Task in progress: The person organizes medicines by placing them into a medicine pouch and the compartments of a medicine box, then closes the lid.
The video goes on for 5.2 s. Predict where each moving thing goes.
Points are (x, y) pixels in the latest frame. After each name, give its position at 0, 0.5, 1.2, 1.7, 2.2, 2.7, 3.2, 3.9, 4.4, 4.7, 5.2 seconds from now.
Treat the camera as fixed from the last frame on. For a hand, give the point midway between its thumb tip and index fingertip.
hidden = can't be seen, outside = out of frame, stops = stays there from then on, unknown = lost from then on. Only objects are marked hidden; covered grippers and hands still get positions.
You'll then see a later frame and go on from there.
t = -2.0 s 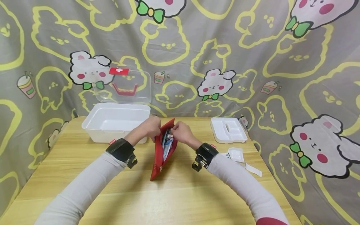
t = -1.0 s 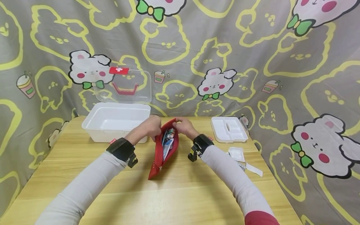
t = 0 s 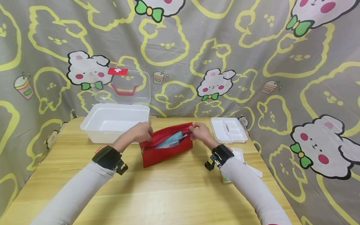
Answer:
left hand: (148, 140) (144, 137) (144, 135) (145, 134) (150, 134) (155, 136) (154, 135) (151, 135) (143, 135) (136, 135) (133, 136)
right hand: (191, 130) (196, 134) (197, 132) (170, 144) (149, 147) (150, 146) (153, 143) (162, 141) (186, 136) (195, 135) (194, 137)

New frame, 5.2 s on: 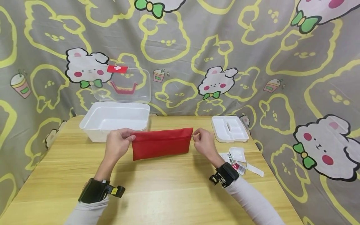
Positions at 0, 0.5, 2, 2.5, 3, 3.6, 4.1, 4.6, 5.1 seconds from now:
red zippered medicine pouch: (162, 144) (161, 144) (152, 131) (133, 104) (116, 100) (109, 109) (111, 117) (113, 120) (114, 122)
left hand: (134, 135) (131, 138) (120, 126) (97, 92) (80, 85) unknown
right hand: (195, 136) (191, 138) (184, 125) (166, 102) (146, 100) (138, 106) (137, 116) (140, 120) (141, 123)

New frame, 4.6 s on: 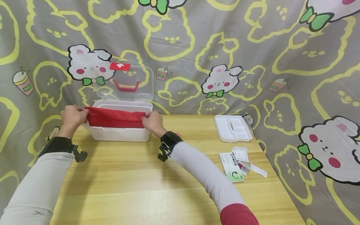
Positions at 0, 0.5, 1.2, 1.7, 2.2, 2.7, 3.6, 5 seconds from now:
red zippered medicine pouch: (116, 119) (117, 120) (118, 119) (123, 120) stops
white compartment tray: (233, 128) (233, 128) (233, 128) (233, 128) (233, 128) (233, 128) (233, 128) (224, 128)
left hand: (83, 111) (85, 115) (86, 110) (88, 110) (93, 111) (108, 105) (151, 114) (162, 136)
right hand: (143, 119) (144, 122) (145, 118) (146, 118) (150, 116) (173, 110) (224, 113) (227, 126)

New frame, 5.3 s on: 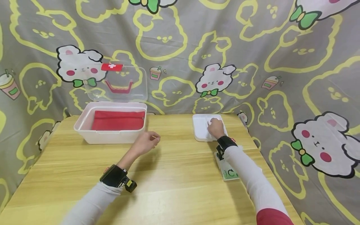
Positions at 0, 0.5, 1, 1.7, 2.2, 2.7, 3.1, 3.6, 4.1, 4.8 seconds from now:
white compartment tray: (209, 127) (188, 134) (175, 143) (172, 147) stops
white and green medicine carton: (227, 168) (227, 168) (227, 168) (227, 168) (227, 168) (227, 168) (227, 168) (230, 167) (226, 166) (215, 159)
right hand: (211, 124) (190, 130) (175, 139) (171, 143) (176, 138) (203, 134) (218, 150) (222, 159) (220, 157) (211, 149)

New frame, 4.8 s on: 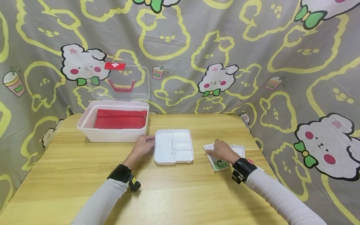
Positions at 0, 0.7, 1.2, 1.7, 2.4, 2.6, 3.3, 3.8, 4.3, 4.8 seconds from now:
white and green medicine carton: (216, 157) (215, 157) (209, 149) (193, 137) (167, 139) (164, 141) (162, 144) stops
right hand: (213, 149) (211, 150) (206, 141) (189, 128) (164, 131) (162, 133) (164, 137) stops

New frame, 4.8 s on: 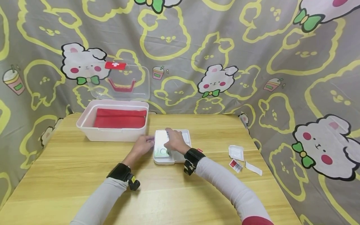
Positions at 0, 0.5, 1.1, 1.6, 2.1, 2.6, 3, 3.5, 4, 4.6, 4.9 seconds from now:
right hand: (165, 138) (165, 141) (165, 141) (166, 140) (178, 130) (208, 130) (227, 140) (236, 149) (237, 152) stops

